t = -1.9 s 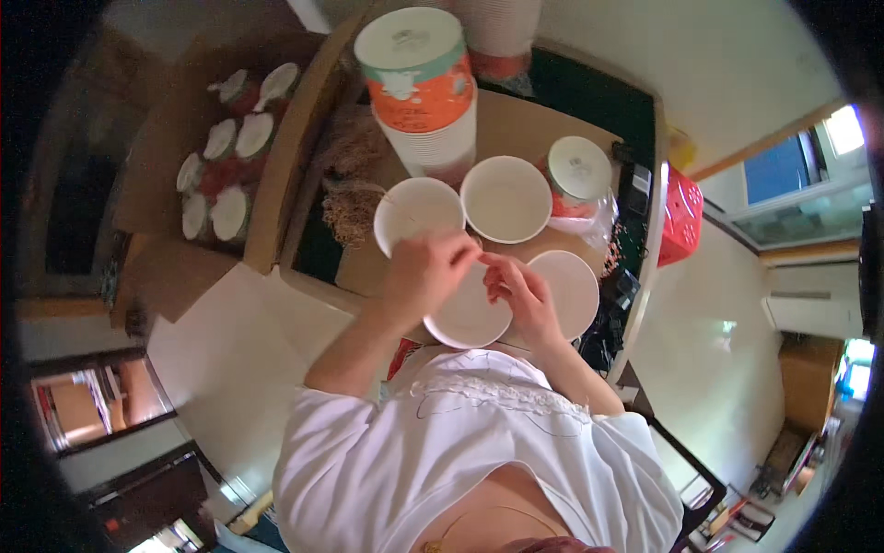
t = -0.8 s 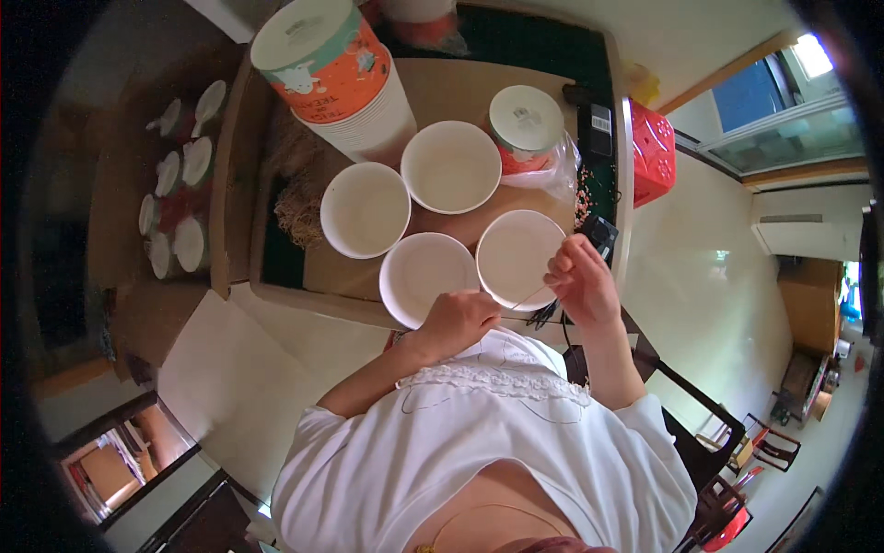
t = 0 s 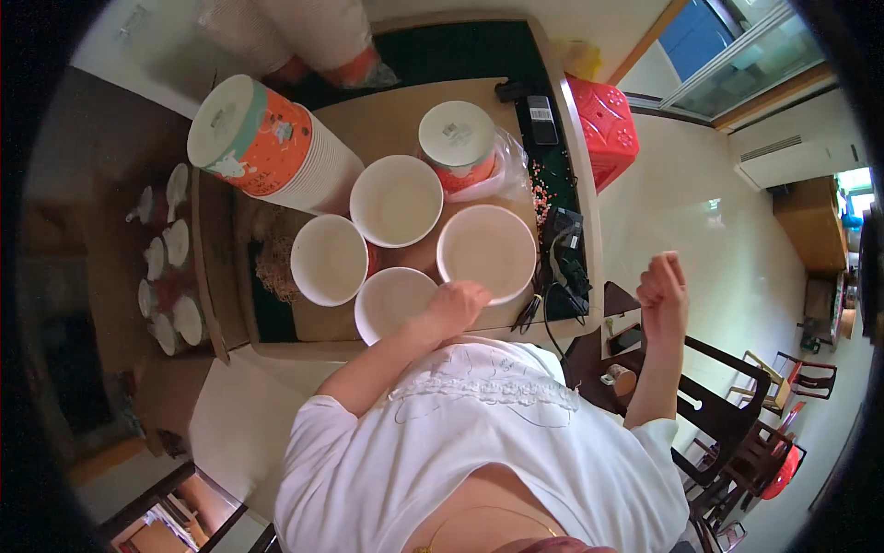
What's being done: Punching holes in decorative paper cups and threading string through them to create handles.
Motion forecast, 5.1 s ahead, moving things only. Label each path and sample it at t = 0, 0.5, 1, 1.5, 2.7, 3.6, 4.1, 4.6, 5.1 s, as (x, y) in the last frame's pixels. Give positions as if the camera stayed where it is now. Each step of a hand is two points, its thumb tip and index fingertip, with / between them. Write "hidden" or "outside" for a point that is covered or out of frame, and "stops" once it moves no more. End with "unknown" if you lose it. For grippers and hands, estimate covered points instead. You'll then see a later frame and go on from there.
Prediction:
orange patterned paper cup: (486, 253) (493, 243) (468, 246) (467, 239) (469, 237) stops
piece of twine: (628, 326) (512, 246) (490, 255) (491, 263) (497, 263) (498, 255) (501, 262) (494, 258) (495, 258)
left hand: (481, 308)/(489, 299) (481, 251)/(484, 244) (480, 253)/(481, 242) (483, 257)/(483, 247) (488, 260)/(488, 250) (490, 265)/(496, 250) (492, 265)/(493, 259) (487, 257)/(485, 231) (485, 257)/(488, 243)
right hand: (658, 257)/(654, 261) (517, 253)/(513, 256) (497, 266)/(499, 260) (497, 275)/(499, 270) (509, 268)/(508, 264) (505, 260)/(501, 269) (500, 266)/(504, 263) (502, 262)/(505, 258) (501, 251)/(502, 254)

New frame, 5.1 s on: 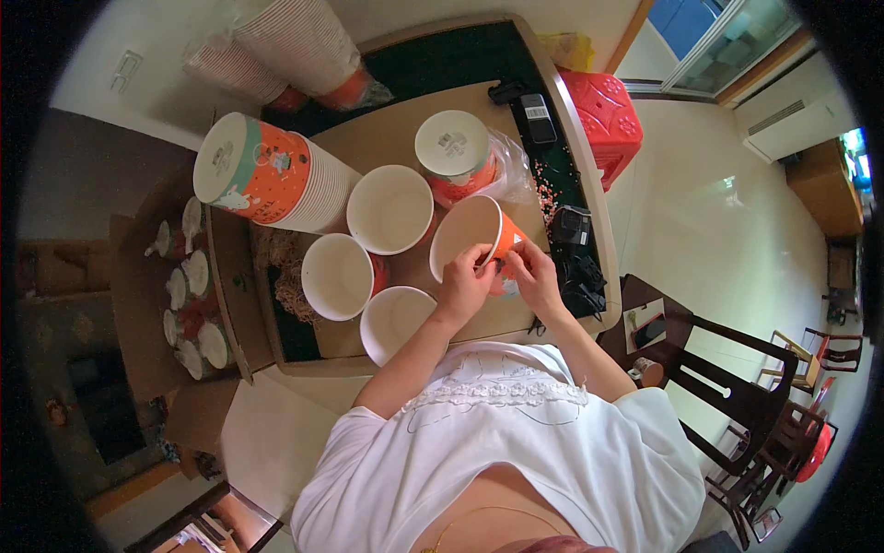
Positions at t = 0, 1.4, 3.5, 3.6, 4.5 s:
orange patterned paper cup: (475, 239) (455, 246) (448, 258) stops
left hand: (492, 263)/(493, 248) (494, 264)/(497, 255) (483, 263)/(482, 263) (473, 261)/(472, 260) (509, 270)/(506, 260)
right hand: (508, 255)/(509, 258) (508, 268)/(508, 274) (521, 258)/(526, 266) stops

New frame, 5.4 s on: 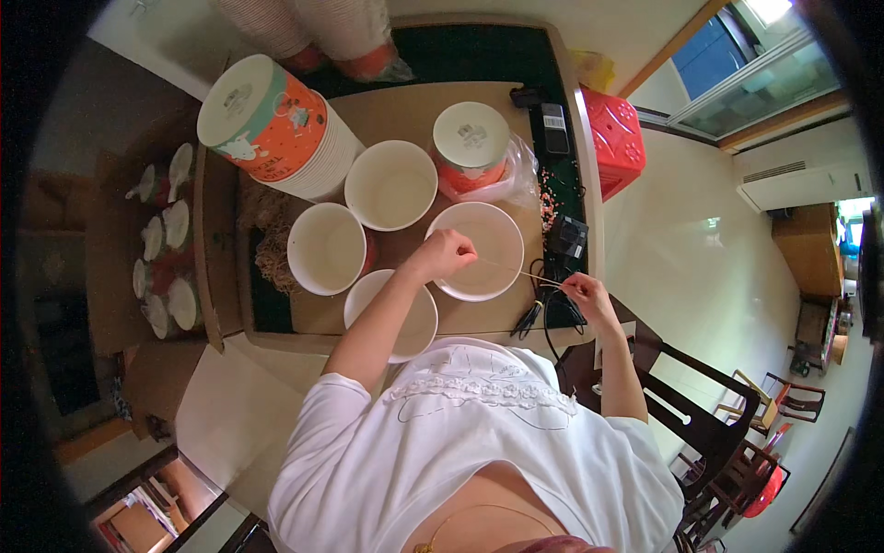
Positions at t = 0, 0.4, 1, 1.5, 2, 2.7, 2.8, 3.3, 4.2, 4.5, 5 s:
piece of twine: (526, 274) (533, 276) (538, 279) (539, 271) (542, 280) (514, 301) (503, 303) (503, 260) (499, 261) (503, 263) (512, 263)
left hand: (471, 260)/(472, 258) (459, 253)/(458, 249) (504, 267)/(504, 264) (498, 270)/(504, 256) (492, 266)/(491, 262) (507, 267)/(507, 273) (510, 266)/(511, 273) (501, 252)/(500, 260) (499, 274)/(504, 267) (499, 276)/(503, 274) (503, 261)/(503, 266)
right hand: (563, 288)/(564, 289) (569, 293)/(571, 294) (555, 285)/(557, 284) (566, 293)/(567, 292) (569, 293)/(570, 293) (514, 331)/(512, 325) (481, 348)/(473, 337) (510, 269)/(511, 262) (510, 256)/(512, 253) (512, 260)/(513, 257) (515, 270)/(518, 267)

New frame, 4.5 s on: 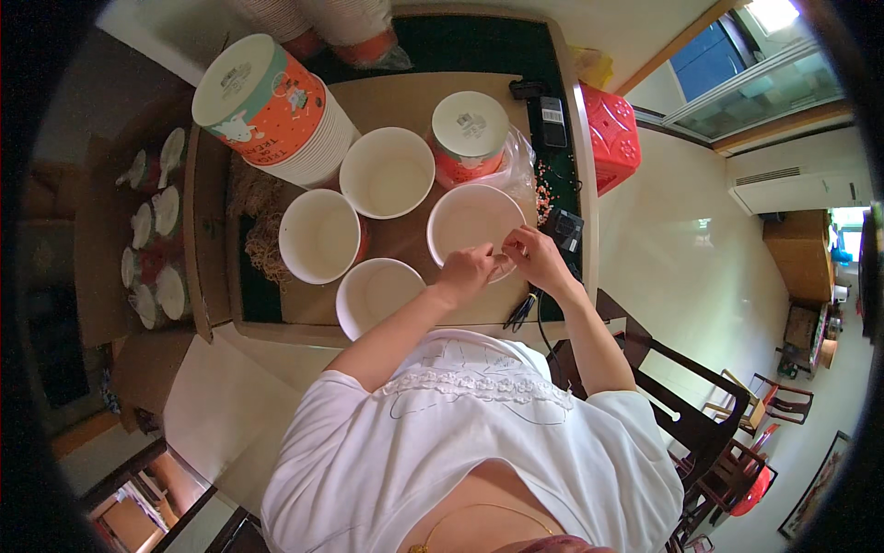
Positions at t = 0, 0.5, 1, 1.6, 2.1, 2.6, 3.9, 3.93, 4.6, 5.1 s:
left hand: (494, 268)/(498, 265) (499, 252)/(498, 258) (500, 258)/(501, 260) (501, 258)/(504, 258) (495, 256)/(494, 253) (490, 257)/(486, 255) (493, 263)/(490, 261) (492, 263)/(490, 260) (488, 249)/(485, 252) (497, 257)/(490, 252)
right hand: (509, 251)/(509, 249) (511, 261)/(514, 258) (520, 270)/(512, 256) (511, 264)/(513, 261) stops

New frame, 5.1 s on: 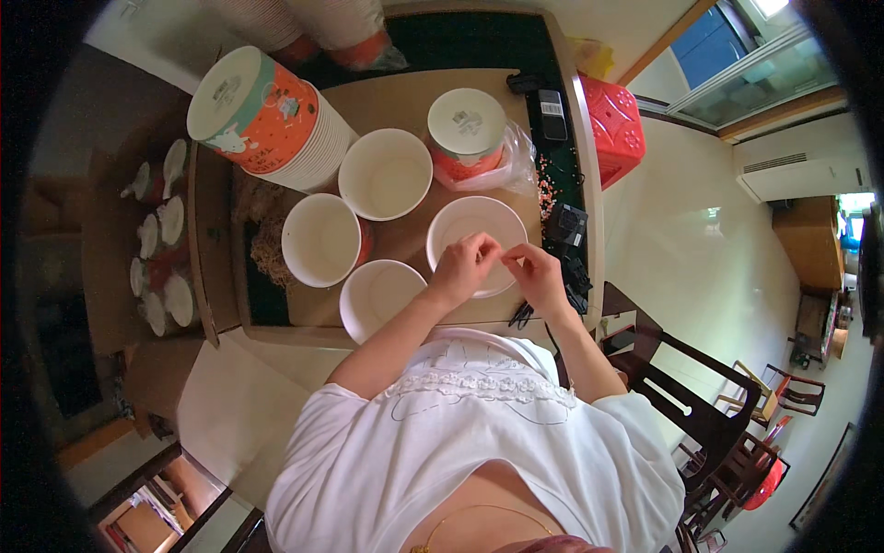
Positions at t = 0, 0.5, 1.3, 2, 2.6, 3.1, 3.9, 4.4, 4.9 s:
orange patterned paper cup: (477, 245) (477, 245) (496, 236) (492, 236) (500, 230) (507, 237) stops
piece of twine: (501, 257) (506, 275) (505, 264) (540, 263) (496, 276) (549, 262) (588, 254) (586, 261) (505, 284)
left hand: (498, 254)/(491, 250) (495, 274)/(491, 271) (498, 245)/(499, 234) (496, 290)/(494, 286) (488, 282)/(487, 277) (488, 286)/(484, 281) stops
right hand: (507, 263)/(509, 257) (517, 280)/(517, 272) (498, 289)/(498, 284) (594, 232)/(569, 236) (503, 280)/(503, 272) (595, 228)/(573, 230) (701, 218)/(685, 210) (689, 220)/(669, 215) (531, 273)/(526, 263)

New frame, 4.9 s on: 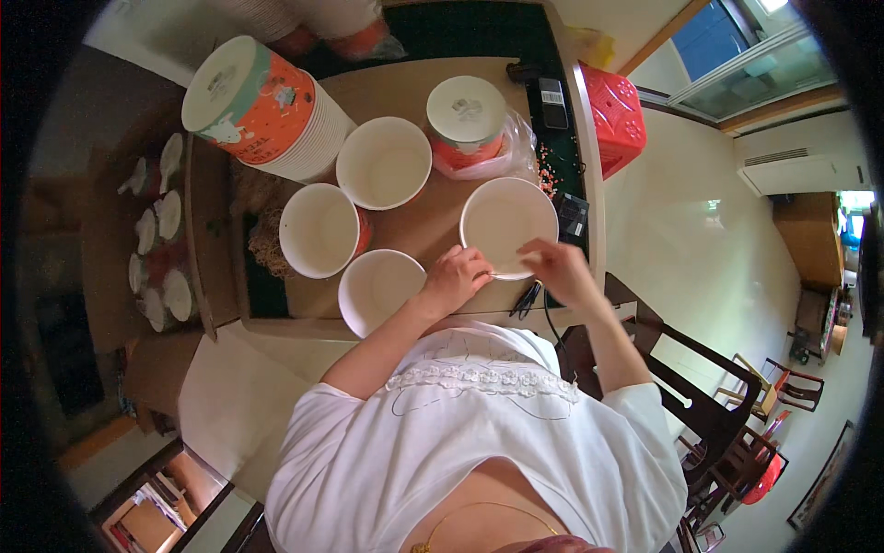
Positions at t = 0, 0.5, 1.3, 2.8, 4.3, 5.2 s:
orange patterned paper cup: (508, 228) (510, 227) (519, 242) (495, 232) (475, 221) (477, 224)
piece of twine: (507, 274) (500, 274) (597, 263) (515, 233) stops
left hand: (489, 280)/(488, 273) (488, 279)/(488, 273) (480, 281)/(481, 278) (487, 243)/(492, 223) (500, 248)/(502, 229) (508, 251)/(511, 234)
right hand: (533, 263)/(529, 252) (509, 278)/(514, 273) (691, 222)/(675, 220) (525, 236)/(521, 232) stops

